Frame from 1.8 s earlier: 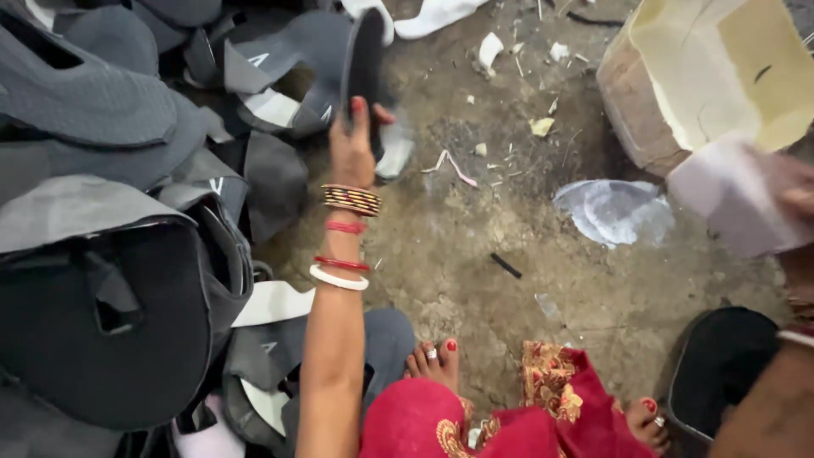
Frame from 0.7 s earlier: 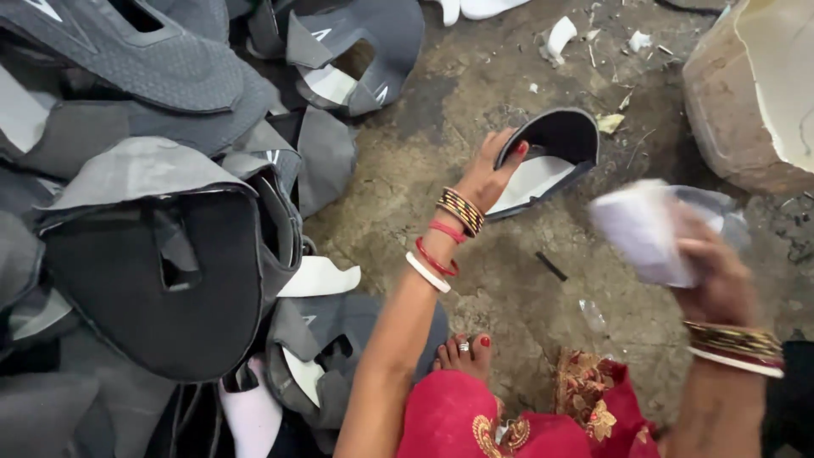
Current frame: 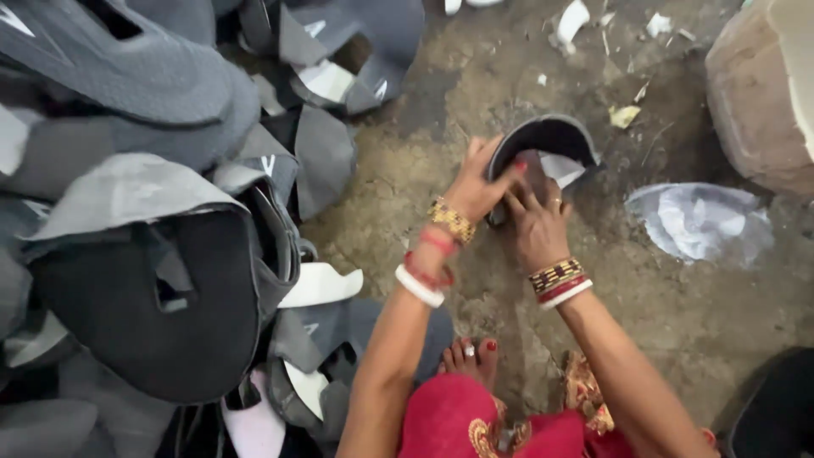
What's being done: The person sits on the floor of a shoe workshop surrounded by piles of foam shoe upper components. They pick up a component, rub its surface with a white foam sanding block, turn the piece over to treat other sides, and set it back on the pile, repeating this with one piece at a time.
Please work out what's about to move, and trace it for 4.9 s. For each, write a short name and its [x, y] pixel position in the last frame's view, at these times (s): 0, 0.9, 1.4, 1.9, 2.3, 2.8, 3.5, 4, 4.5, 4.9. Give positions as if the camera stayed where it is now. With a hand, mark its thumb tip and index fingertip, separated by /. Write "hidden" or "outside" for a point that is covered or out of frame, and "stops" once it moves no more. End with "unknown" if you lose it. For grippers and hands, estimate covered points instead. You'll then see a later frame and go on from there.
white foam sanding block: [530, 176] [497, 163] [497, 168] [544, 166] [534, 193] [557, 162] [560, 200] [591, 236] [572, 34] [509, 116]
gray shoe upper with black lining: [544, 153] [495, 146] [503, 145] [567, 184] [595, 137] [598, 116] [594, 128] [520, 149] [487, 193] [446, 206]
left hand: [525, 164]/[525, 134] [460, 171]/[451, 165] [466, 172]/[458, 167] [515, 210]/[520, 164] [562, 135]/[579, 102] [574, 111]/[580, 85] [576, 141]/[577, 99] [491, 198]/[483, 169] [414, 223]/[419, 200] [453, 241]/[456, 189]
right hand: [510, 213]/[508, 182] [485, 185]/[473, 156] [497, 210]/[484, 173] [536, 203]/[536, 167] [508, 216]/[504, 193] [526, 185]/[517, 166] [536, 225]/[529, 196] [611, 252]/[599, 197] [613, 61]/[571, 37] [541, 127]/[507, 109]

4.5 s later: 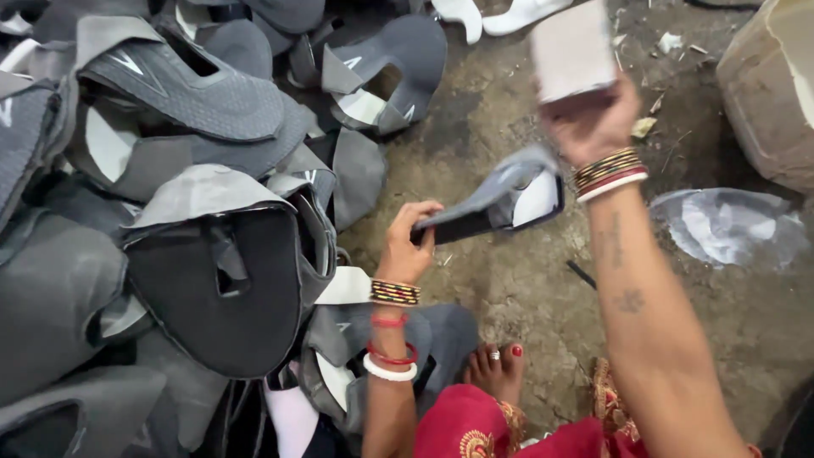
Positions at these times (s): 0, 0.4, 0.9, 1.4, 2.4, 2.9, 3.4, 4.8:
white foam sanding block: [572, 53] [521, 131] [498, 131] [503, 180] [569, 184] [678, 176] [513, 148] [614, 221]
gray shoe upper with black lining: [499, 201] [464, 216] [460, 209] [451, 211] [479, 201] [502, 188] [477, 213] hidden
left hand: [432, 230]/[435, 208] [473, 250]/[473, 200] [481, 249]/[484, 219] [477, 238]/[476, 216] [471, 219]/[471, 213] [476, 185]/[470, 185] [463, 209]/[469, 203] [622, 149]/[601, 143]
right hand: [612, 75]/[573, 56] [552, 140]/[519, 124] [538, 133]/[510, 118] [491, 221]/[475, 188] [545, 220]/[549, 184] [650, 205]/[681, 156] [509, 188]/[496, 154] [634, 238]/[643, 208]

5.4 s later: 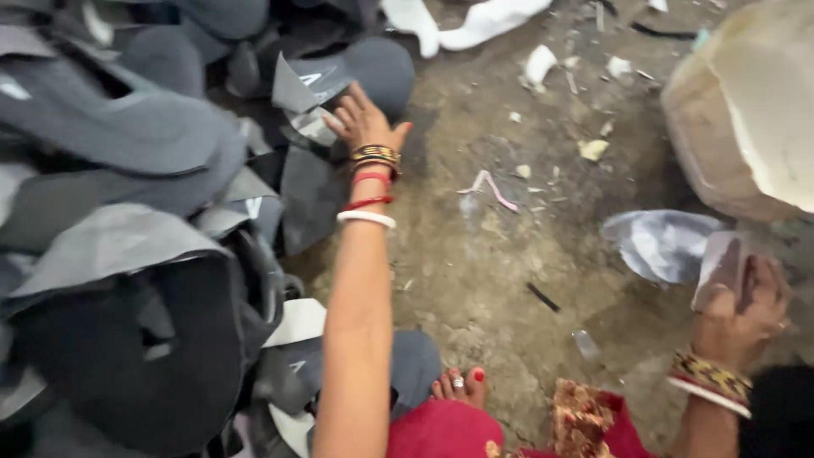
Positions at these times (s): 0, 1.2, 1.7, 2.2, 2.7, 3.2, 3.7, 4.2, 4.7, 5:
white foam sanding block: [722, 271] [662, 258] [658, 258] [555, 273] [481, 192] [470, 194] [458, 196] [468, 221] [475, 217] [483, 204]
gray shoe upper with black lining: [343, 87] [362, 159] [388, 158] [461, 205] [475, 187] [467, 229] [443, 185] [453, 200] [482, 197] [506, 230]
left hand: [411, 127]/[351, 79] [322, 167]/[325, 157] [417, 160]/[386, 120] [448, 174]/[453, 175] [464, 180]/[456, 163] [447, 236]/[461, 197] [418, 206]/[412, 201] [421, 208]/[413, 207] [436, 211]/[423, 191] [458, 240]/[454, 203]
right hand: [718, 285]/[744, 257] [686, 275]/[692, 229] [698, 277]/[672, 235] [587, 279]/[565, 234] [475, 218]/[467, 188] [463, 244]/[455, 219] [457, 220]/[438, 190] [471, 258]/[447, 224] [476, 255]/[457, 223] [483, 241]/[476, 210]

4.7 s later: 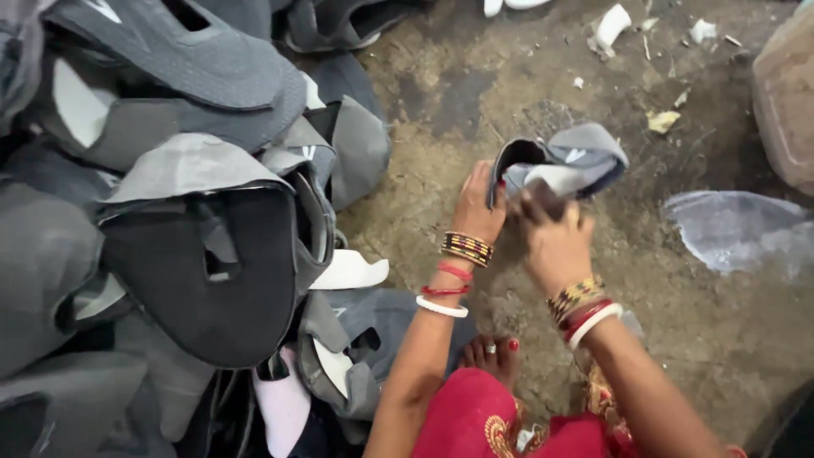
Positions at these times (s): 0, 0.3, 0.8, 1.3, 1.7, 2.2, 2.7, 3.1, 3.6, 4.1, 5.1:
white foam sanding block: [537, 195] [547, 182] [549, 194] [568, 187] [576, 164] [532, 204] [579, 244] [697, 107] [524, 175] [523, 164] [570, 185]
gray shoe upper with black lining: [560, 165] [576, 196] [603, 145] [619, 124] [615, 123] [538, 188] [558, 194] [534, 196] [458, 208] [452, 207] [485, 201]
left hand: [497, 185]/[484, 163] [519, 215]/[520, 175] [569, 146]/[587, 108] [599, 110]/[608, 82] [597, 118]/[601, 90] [513, 197]/[518, 165] [509, 190]/[517, 171] [469, 220]/[465, 208] [485, 234]/[481, 201] [487, 228]/[481, 193] [471, 226]/[479, 193]
right hand: [533, 234]/[517, 199] [542, 221]/[539, 187] [527, 228]/[519, 200] [548, 225]/[536, 186] [546, 195]/[544, 168] [520, 248]/[505, 214] [596, 269]/[573, 217] [744, 146]/[696, 103] [563, 171]/[529, 154] [513, 204]/[515, 159] [575, 199]/[587, 154]

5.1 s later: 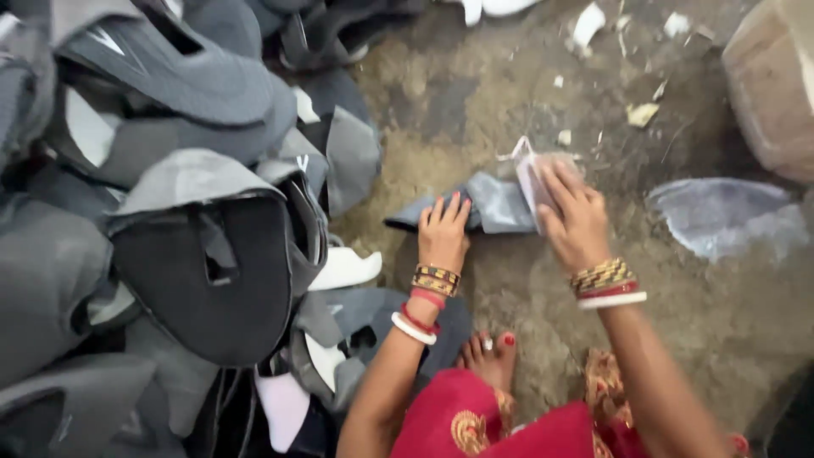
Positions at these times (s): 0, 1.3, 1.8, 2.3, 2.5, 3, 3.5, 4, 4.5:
white foam sanding block: [547, 187] [508, 161] [507, 227] [563, 155] [663, 178] [704, 220] [771, 229] outside outside
gray shoe upper with black lining: [473, 207] [480, 220] [510, 203] [496, 204] [499, 191] hidden hidden hidden hidden
gray shoe upper with black lining: [341, 155] [341, 155] [341, 155] [341, 155] [341, 155] [341, 155] [389, 130] [518, 135] [496, 122]
left hand: [462, 232]/[467, 200] [458, 233]/[466, 205] [460, 235]/[473, 209] [461, 228]/[457, 206] [459, 205]/[440, 197] [672, 202]/[666, 185] [434, 154]/[387, 144] [468, 123]/[428, 124] [461, 157]/[452, 115]
right hand: [554, 200]/[560, 156] [506, 209]/[487, 174] [523, 268]/[487, 239] [555, 195]/[551, 155] [638, 208]/[657, 171] [708, 243]/[730, 210] outside/[811, 215] unknown

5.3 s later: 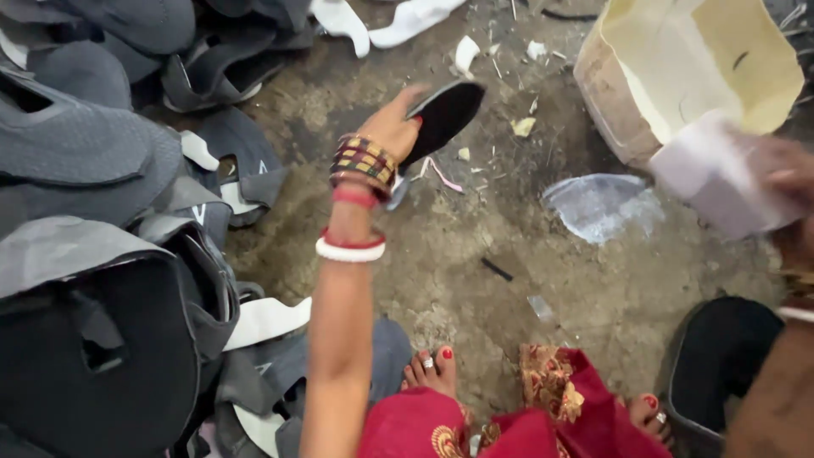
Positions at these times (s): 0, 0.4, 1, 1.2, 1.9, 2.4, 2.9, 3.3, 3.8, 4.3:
white foam sanding block: [627, 163] [604, 210] [585, 228] [483, 213] [452, 216] [437, 217] [389, 219] [394, 218] [418, 221] [430, 217]
gray shoe upper with black lining: [430, 130] [465, 169] [447, 175] [451, 164] [428, 204] [390, 212] [375, 210] [378, 209] [382, 213] [404, 207]
left hand: [421, 123]/[407, 119] [447, 150]/[434, 144] [432, 145]/[423, 140] [440, 141]/[425, 140] [428, 211]/[435, 180] [373, 218]/[359, 205] [367, 230]/[354, 218] [368, 225]/[356, 217] [373, 227]/[357, 209] [384, 225]/[372, 203]

